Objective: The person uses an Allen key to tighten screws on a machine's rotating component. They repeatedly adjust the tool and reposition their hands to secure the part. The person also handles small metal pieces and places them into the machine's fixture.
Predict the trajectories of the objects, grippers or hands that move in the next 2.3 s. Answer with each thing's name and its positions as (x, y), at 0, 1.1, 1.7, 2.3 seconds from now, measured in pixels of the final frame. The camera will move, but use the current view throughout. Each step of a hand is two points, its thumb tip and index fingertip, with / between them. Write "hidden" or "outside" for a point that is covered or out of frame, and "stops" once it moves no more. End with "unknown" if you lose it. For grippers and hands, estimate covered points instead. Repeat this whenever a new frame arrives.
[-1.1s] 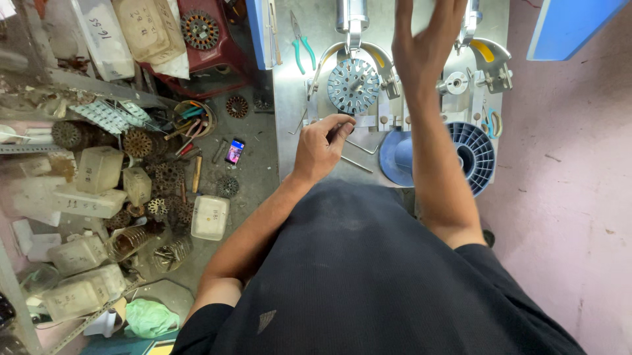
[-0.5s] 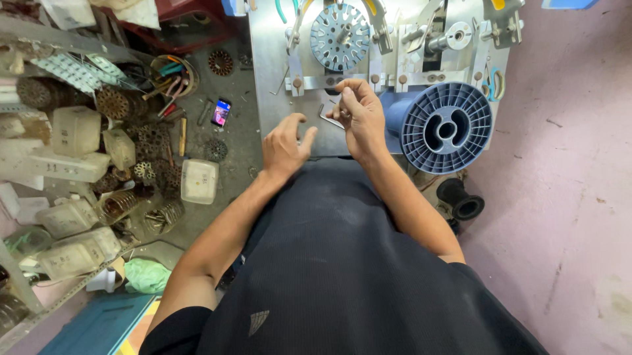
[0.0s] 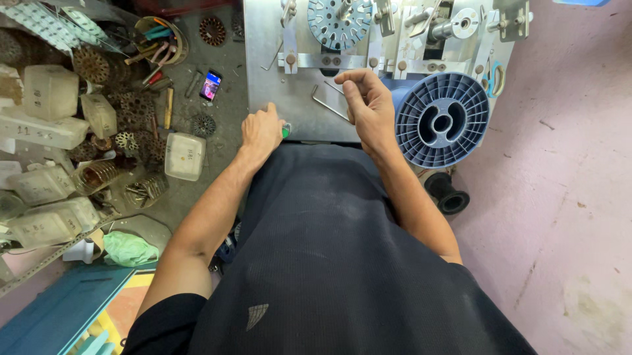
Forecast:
right hand: (345, 83)/(339, 81) (334, 97)/(330, 97) (338, 91)/(333, 91) (346, 83)/(340, 83)

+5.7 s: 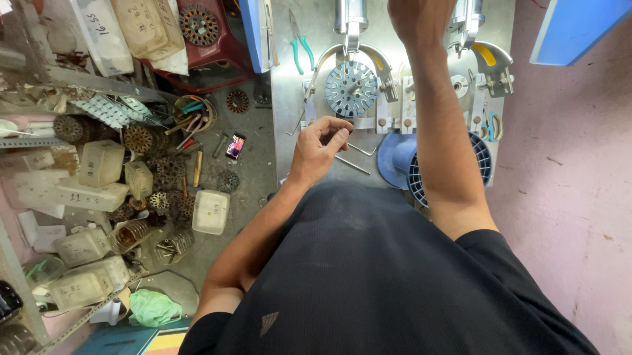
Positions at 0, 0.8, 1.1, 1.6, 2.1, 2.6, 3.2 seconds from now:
left hand: (346, 131)/(350, 129) (347, 132)/(351, 130) (346, 145)/(347, 139) (306, 180)/(296, 170) (302, 186)/(296, 175) (296, 179)/(293, 172) (296, 176)/(291, 170)

